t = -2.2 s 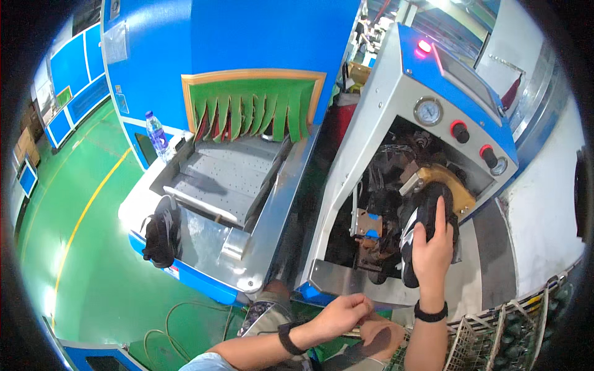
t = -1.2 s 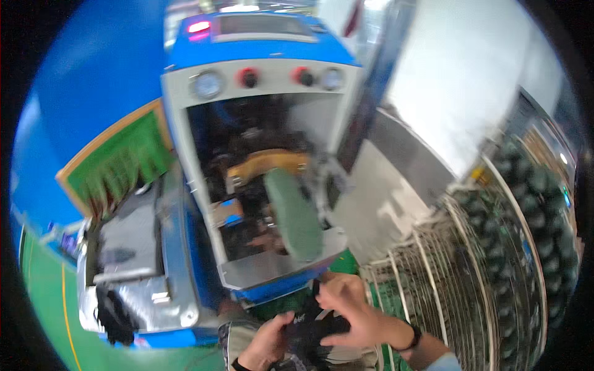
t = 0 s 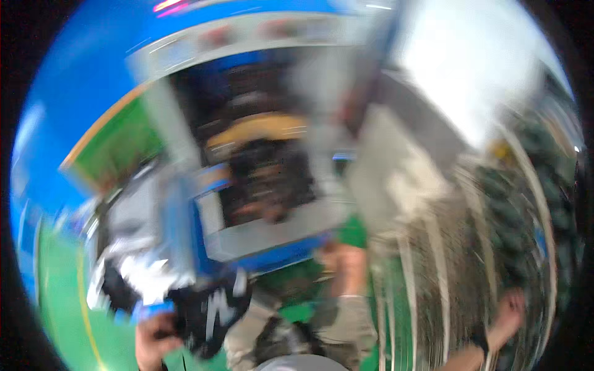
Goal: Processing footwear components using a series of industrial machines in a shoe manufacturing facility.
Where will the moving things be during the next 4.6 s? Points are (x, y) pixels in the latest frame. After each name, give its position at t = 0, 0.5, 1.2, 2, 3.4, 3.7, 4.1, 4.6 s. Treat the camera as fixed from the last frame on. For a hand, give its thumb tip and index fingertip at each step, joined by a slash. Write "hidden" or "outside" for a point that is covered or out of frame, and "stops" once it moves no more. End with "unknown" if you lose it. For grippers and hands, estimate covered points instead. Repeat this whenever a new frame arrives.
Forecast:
black sneaker: (117, 289) (102, 285) hidden hidden hidden hidden hidden hidden
black sneaker: (210, 312) (118, 274) hidden hidden hidden hidden hidden hidden
black sneaker: (141, 173) (141, 173) (141, 173) (141, 173) (141, 173) (141, 173) (147, 167) (143, 281)
left hand: (186, 343)/(178, 333) (133, 295)/(125, 294) unknown

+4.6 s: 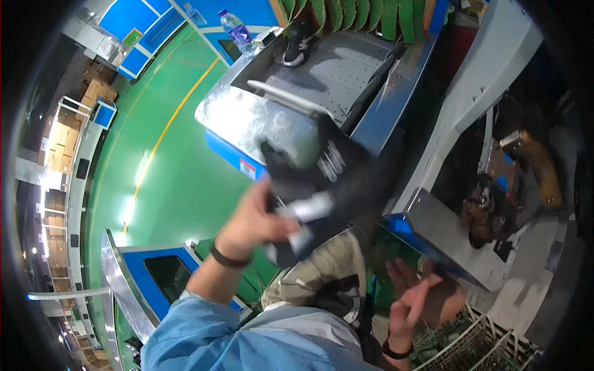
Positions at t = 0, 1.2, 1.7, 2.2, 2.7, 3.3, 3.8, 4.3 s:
black sneaker: (325, 193) (543, 250) (547, 217) (450, 307) (444, 316) (545, 233) (542, 217) (549, 206)
green shoe last: hidden hidden hidden (436, 278) (432, 288) (530, 206) hidden hidden
left hand: (304, 224)/(303, 175) (358, 288)/(354, 281) (368, 281)/(362, 278) (423, 292)/(420, 274) (406, 317)/(405, 305) (379, 289)/(374, 286) (384, 282)/(380, 281) (394, 291)/(391, 288)
right hand: (395, 297)/(422, 265) (555, 253)/(573, 214) (548, 197)/(562, 164) (467, 315)/(477, 272) (450, 329)/(470, 287) (548, 245)/(568, 201) (541, 195)/(557, 158) (541, 203)/(571, 171)

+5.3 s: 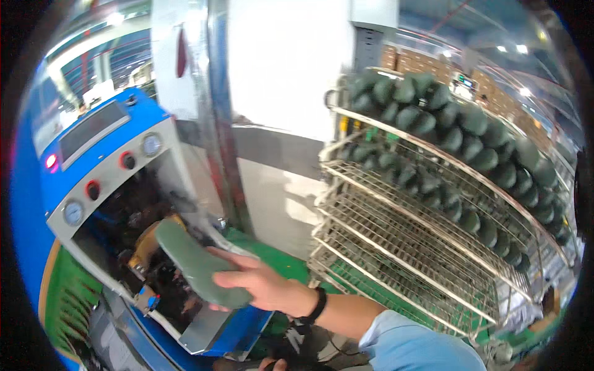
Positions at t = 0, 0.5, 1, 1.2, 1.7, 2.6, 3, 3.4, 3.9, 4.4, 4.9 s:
black sneaker: (92, 362) (92, 362) (92, 362) (92, 362) (89, 360) (273, 363) (222, 298) (190, 249) (192, 261) (252, 326) (224, 284)
green shoe last: (199, 264) (471, 211) hidden hidden hidden hidden hidden hidden hidden hidden hidden
green shoe last: hidden hidden hidden hidden hidden (251, 366) (203, 305) (211, 311) (222, 317) (232, 323) (199, 286)
left hand: (282, 362)/(279, 358) (266, 368)/(264, 365) unknown
right hand: (219, 276)/(201, 253) (480, 223)/(469, 218) (409, 215)/(410, 227) (311, 268)/(313, 274) (295, 316)/(286, 315) (276, 340)/(273, 346) (236, 296)/(214, 257) (183, 254)/(170, 226) (196, 266)/(169, 229) (263, 316)/(246, 304) (227, 280)/(211, 240)

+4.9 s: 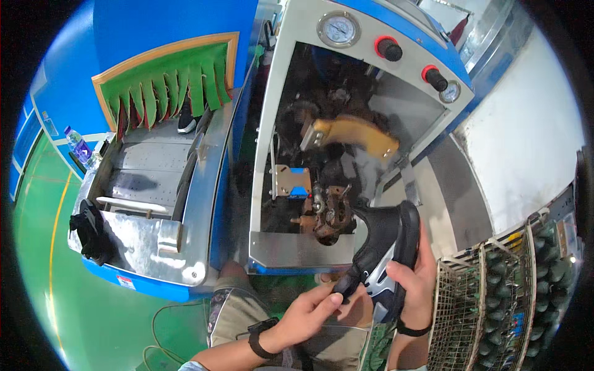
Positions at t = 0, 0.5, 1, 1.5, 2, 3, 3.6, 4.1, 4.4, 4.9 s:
black sneaker: (91, 233) (91, 233) (91, 233) (91, 233) (91, 233) (91, 233) (79, 230) hidden hidden hidden
black sneaker: (386, 258) (386, 203) (381, 187) (394, 251) (331, 342) (346, 358) (82, 236) hidden hidden hidden
green shoe last: (360, 232) (362, 218) (363, 205) (364, 193) (341, 198) hidden hidden hidden hidden hidden
left hand: (344, 303)/(350, 297) (358, 248)/(365, 241) (340, 270)/(348, 268) (328, 291)/(342, 284) (319, 347)/(322, 342) (250, 348)/(249, 335) (112, 248)/(104, 245) unknown
right hand: (398, 262)/(413, 214) (362, 196)/(365, 148) (364, 172)/(374, 133) (383, 283)/(419, 258) (347, 196)/(337, 182) outside (357, 298)/(357, 283) (304, 291)/(303, 281) (301, 286)/(301, 274) (340, 291)/(349, 282)

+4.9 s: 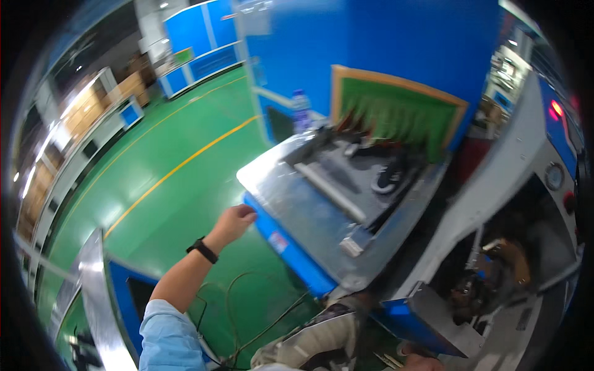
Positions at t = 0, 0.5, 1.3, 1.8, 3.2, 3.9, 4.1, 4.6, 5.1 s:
black sneaker: (390, 175) (394, 157) (406, 364) (485, 353) (508, 331) outside outside outside (357, 248)
green shoe last: hidden hidden (407, 339) (486, 330) (507, 297) (494, 310) (505, 312) hidden hidden
left hand: (255, 215)/(254, 213) (397, 172)/(382, 161) (390, 362)/(382, 349) (419, 349)/(404, 358) (366, 369)/outside outside outside outside/(371, 370) (322, 238)/(314, 237)
right hand: (420, 369)/(430, 367) (435, 362)/(431, 367) outside/(423, 366) (481, 368)/(515, 337) (496, 337)/(531, 317) (485, 352)/(487, 336) (500, 346)/(507, 326) unknown

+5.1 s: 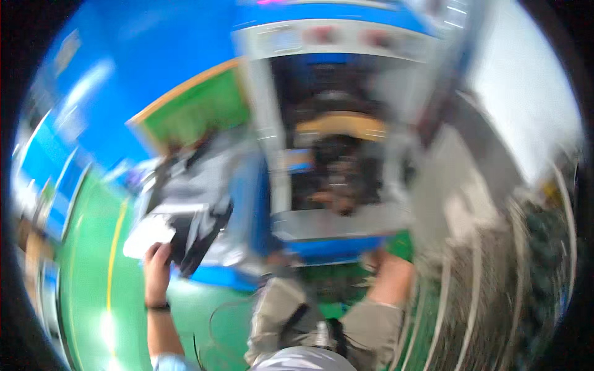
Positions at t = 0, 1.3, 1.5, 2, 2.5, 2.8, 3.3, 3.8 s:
black sneaker: (197, 237) (146, 225) stops
black sneaker: (186, 158) (201, 175) (308, 264) (340, 314) (378, 176) (362, 162) (364, 156) (352, 275)
green shoe last: hidden (194, 152) (300, 238) (312, 293) (342, 167) (344, 170) (347, 174) (351, 178)
left hand: (173, 249)/(173, 253) (189, 206)/(204, 210) (273, 300)/(283, 286) (316, 316)/(318, 308) (330, 242)/(331, 251) (325, 218)/(328, 225) (331, 235)/(338, 238) (321, 253)/(350, 258)
right hand: outside (331, 275)/(325, 263) (312, 287)/(319, 256) (354, 300)/(331, 303) (367, 178)/(374, 132) (345, 157)/(343, 119) (349, 146)/(352, 106) (355, 291)/(360, 271)

